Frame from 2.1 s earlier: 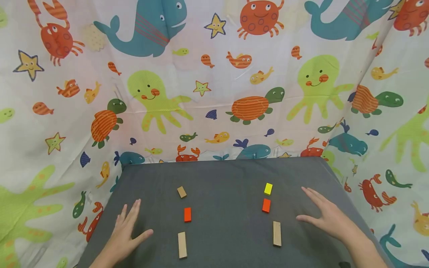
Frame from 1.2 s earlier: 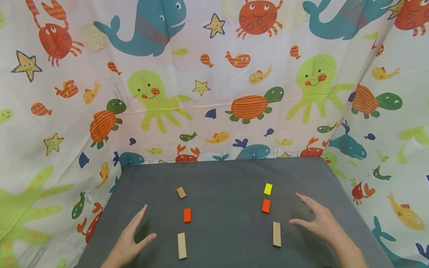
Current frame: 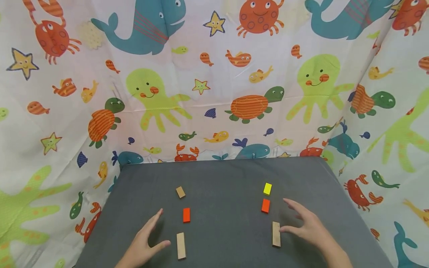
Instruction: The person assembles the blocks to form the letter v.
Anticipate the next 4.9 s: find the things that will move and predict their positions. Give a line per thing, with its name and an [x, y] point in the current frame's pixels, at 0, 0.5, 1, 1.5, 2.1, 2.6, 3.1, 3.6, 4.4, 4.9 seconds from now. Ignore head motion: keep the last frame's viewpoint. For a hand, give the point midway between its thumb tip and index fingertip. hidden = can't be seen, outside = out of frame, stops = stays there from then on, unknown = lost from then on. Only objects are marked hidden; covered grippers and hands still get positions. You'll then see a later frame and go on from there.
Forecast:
long wooden block: [181, 245] [181, 245] [181, 245] [181, 245] [181, 244] [181, 245] [183, 243] [185, 239] [189, 234] [194, 233]
long wooden block: [276, 234] [276, 234] [276, 234] [276, 234] [276, 232] [276, 233] [275, 232] [273, 228] [268, 224] [264, 224]
left hand: [169, 220] [173, 223] [178, 230] [181, 236] [186, 241] [187, 242] [188, 240] [191, 235] [194, 232] [199, 231]
right hand: [281, 213] [277, 216] [273, 224] [274, 228] [275, 231] [275, 233] [274, 233] [272, 228] [266, 224] [262, 223]

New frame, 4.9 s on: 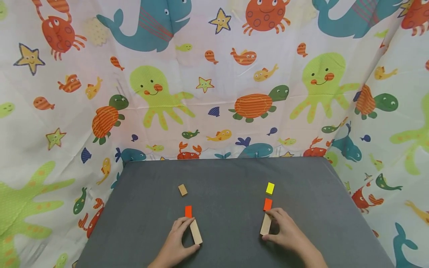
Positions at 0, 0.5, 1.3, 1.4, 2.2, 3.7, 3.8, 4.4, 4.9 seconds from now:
long wooden block: [196, 232] [200, 230] [205, 227] [205, 227] [210, 227] [218, 227] [217, 226] [220, 224] [221, 222]
long wooden block: [266, 224] [261, 223] [255, 220] [254, 221] [248, 222] [239, 223] [238, 223] stops
left hand: [200, 229] [205, 227] [209, 225] [210, 225] [214, 225] [222, 225] [222, 224] [224, 222] [225, 220]
right hand: [264, 224] [260, 222] [254, 220] [253, 220] [247, 220] [238, 221] stops

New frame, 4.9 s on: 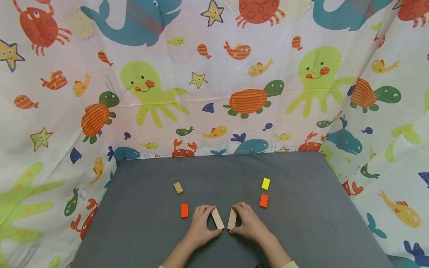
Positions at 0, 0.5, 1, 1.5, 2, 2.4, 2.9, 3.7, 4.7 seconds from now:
right hand: [232, 218] [231, 218] [231, 217] [233, 210] [237, 205] [241, 202] [245, 200] [252, 198] [263, 197]

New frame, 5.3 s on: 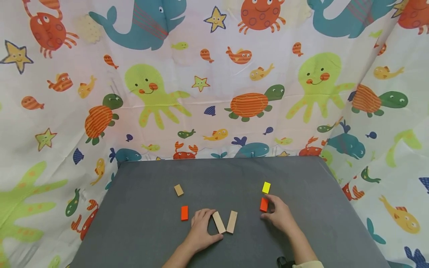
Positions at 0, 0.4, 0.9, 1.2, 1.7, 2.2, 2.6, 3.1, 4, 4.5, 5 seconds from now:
orange-red block: [264, 204] [264, 205] [262, 204] [261, 202] [257, 200] [253, 200] [249, 200] [244, 199] [239, 201] [238, 203] [237, 204]
right hand: [264, 205] [264, 205] [263, 203] [261, 201] [257, 199] [253, 200] [249, 200] [245, 199] [240, 201] [238, 202] [237, 204]

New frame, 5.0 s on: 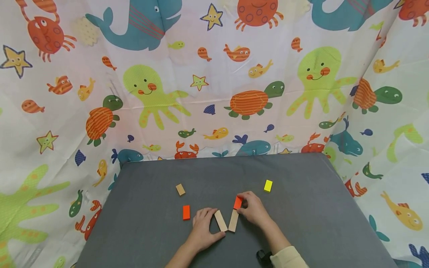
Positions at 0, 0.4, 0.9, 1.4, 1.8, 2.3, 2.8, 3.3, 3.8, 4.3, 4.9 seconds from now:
right hand: [238, 202] [238, 202] [239, 200] [240, 195] [243, 193] [248, 191] [252, 190] [254, 187] [257, 186] [260, 186] [264, 185]

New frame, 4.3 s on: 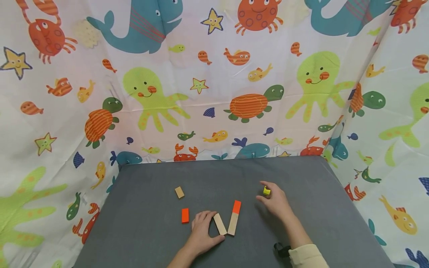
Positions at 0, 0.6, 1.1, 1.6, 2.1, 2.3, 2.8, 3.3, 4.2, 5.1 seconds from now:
yellow block: [267, 191] [267, 191] [267, 191] [266, 188] [266, 189] [266, 189] [263, 189] [260, 189] [254, 187] [244, 188]
right hand: [260, 188] [264, 188] [266, 187] [267, 187] [268, 188] [267, 189] [265, 188] [262, 188] [256, 187] [247, 189]

